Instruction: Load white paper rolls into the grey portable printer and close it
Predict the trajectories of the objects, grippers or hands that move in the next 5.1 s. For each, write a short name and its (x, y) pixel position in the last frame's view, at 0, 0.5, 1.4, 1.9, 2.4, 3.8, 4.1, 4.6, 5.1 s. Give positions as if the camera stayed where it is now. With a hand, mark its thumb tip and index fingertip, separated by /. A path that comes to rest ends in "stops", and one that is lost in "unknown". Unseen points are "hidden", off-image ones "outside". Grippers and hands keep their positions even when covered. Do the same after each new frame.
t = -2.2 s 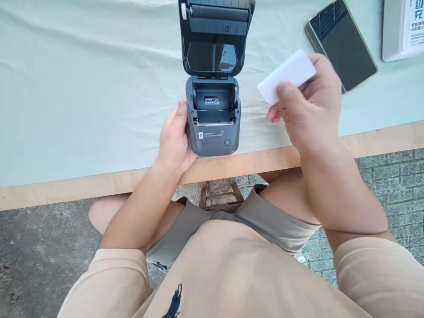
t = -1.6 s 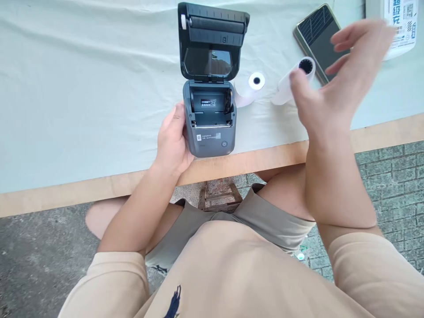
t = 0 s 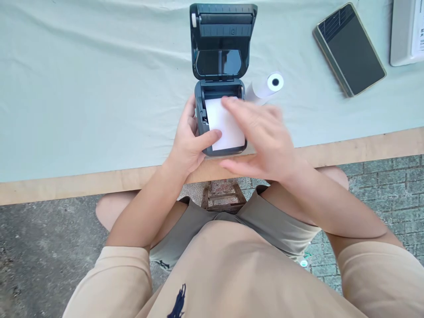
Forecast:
white paper roll with small core: (266, 89) (266, 89) (266, 89) (266, 89) (266, 89) (266, 89) (266, 89) (266, 89) (259, 102)
white paper roll with wide black core: (224, 117) (227, 139) (224, 140) (226, 139) (225, 132) hidden (307, 68) (308, 70) (309, 73)
left hand: (224, 127)/(213, 98) (224, 129)/(216, 100) (213, 115)/(216, 100) (191, 97)/(218, 100) (193, 97)/(214, 101) stops
right hand: (223, 154)/(222, 101) (239, 109)/(234, 106) (235, 120)/(235, 90) (246, 109)/(240, 91) (245, 110)/(259, 95) unknown

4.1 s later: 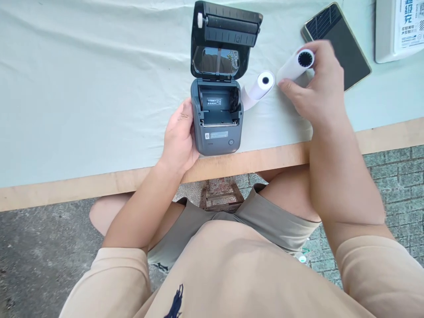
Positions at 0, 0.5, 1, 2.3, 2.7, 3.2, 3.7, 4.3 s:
white paper roll with small core: (258, 88) (258, 88) (249, 101) (219, 112) (226, 120) (223, 142) (225, 141) (221, 112)
left hand: (187, 97)/(208, 99) (188, 97)/(209, 99) (188, 96)/(207, 100) (194, 103)/(205, 95) (220, 135)/(212, 95) (212, 119)/(212, 100) (190, 98)/(214, 100) (188, 96)/(209, 97)
right hand: (280, 87)/(301, 54) (256, 93)/(264, 76) (250, 104)/(226, 80) (213, 146)/(218, 146) (278, 62)/(276, 15) (223, 116)/(227, 87) (229, 127)/(228, 79) (262, 83)/(250, 101)

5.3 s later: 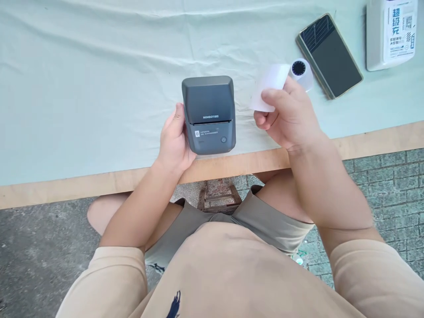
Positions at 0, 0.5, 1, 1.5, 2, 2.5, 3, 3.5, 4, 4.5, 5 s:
grey portable printer: (209, 114) (212, 115) (212, 117) (212, 115) (212, 115) (213, 115) (213, 117) (213, 115) (219, 120) (215, 121) (212, 120)
white paper roll with small core: (272, 87) (252, 140) (275, 79) (253, 86) (249, 90) stops
white paper roll with wide black core: (298, 73) (298, 73) (298, 73) (298, 73) (293, 76) (282, 69) (223, 102) (213, 118) (220, 124) (219, 142) (215, 140)
left hand: (176, 98)/(200, 101) (182, 99)/(203, 100) (183, 99)/(207, 102) (183, 98)/(206, 99) (182, 99)/(204, 102) (183, 99)/(205, 100) (187, 99)/(207, 102) (184, 99)/(205, 101) (216, 134)/(209, 102) (201, 114)/(211, 108) (184, 103)/(209, 105)
right hand: (258, 95)/(262, 87) (242, 151)/(234, 139) (257, 89)/(250, 76) (243, 98)/(249, 81) (286, 85)/(313, 69) (276, 80)/(297, 68) (239, 100)/(223, 87) (213, 145)/(213, 137) unknown

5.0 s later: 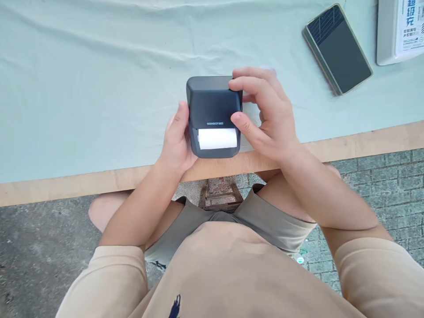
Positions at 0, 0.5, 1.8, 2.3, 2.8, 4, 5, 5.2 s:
white paper roll with small core: (254, 85) (254, 85) (254, 85) (254, 85) (254, 85) (219, 118) (226, 137) (224, 141)
white paper roll with wide black core: (217, 138) (219, 135) (343, 41) (317, 57) (296, 77) stops
left hand: (186, 99)/(212, 101) (186, 96)/(206, 100) (187, 93)/(210, 98) (188, 95)/(211, 100) (190, 94)/(210, 100) (188, 96)/(207, 100) (214, 120)/(214, 102) (209, 113)/(214, 102)
right hand: (233, 112)/(227, 91) (236, 123)/(249, 90) (355, 33)/(329, 12) (288, 77)/(295, 66) (265, 93)/(286, 52) (212, 141)/(221, 143) (230, 103)/(233, 87) (221, 117)/(226, 85)

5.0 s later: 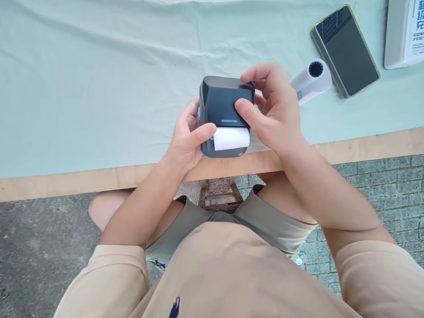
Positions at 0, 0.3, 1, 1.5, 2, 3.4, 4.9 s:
grey portable printer: (227, 117) (224, 117) (224, 112) (227, 118) (220, 112) stops
white paper roll with small core: (231, 138) (229, 141) (226, 132) (231, 117) (288, 75) (288, 63) hidden
white paper roll with wide black core: (309, 78) (309, 78) (309, 78) (309, 78) (309, 78) (309, 78) (227, 98)
left hand: (221, 120)/(220, 101) (215, 113)/(220, 102) (194, 96)/(213, 99) (201, 98)/(220, 103) (190, 96)/(211, 101) (189, 93)/(208, 98) (194, 95)/(213, 100)
right hand: (237, 103)/(240, 87) (227, 117)/(232, 85) (241, 120)/(252, 80) (237, 115)/(230, 102) (279, 101)/(283, 68) (271, 71)/(273, 64) (238, 97)/(213, 92)

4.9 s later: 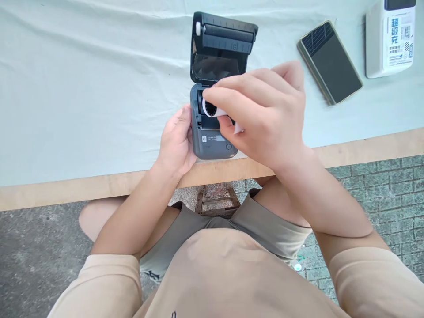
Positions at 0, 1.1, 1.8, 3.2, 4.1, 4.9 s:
white paper roll with wide black core: (219, 107) (216, 121) (217, 125) (219, 146) (224, 123) (306, 81)
left hand: (187, 103)/(206, 108) (187, 103)/(204, 106) (215, 129)/(205, 96) (188, 104)/(208, 108) (191, 104)/(209, 112) (187, 100)/(209, 107)
right hand: (229, 106)/(205, 101) (224, 133)/(222, 140) (243, 92)/(248, 35) (227, 145)/(228, 88) (233, 122)/(219, 106) (291, 91)/(312, 67)

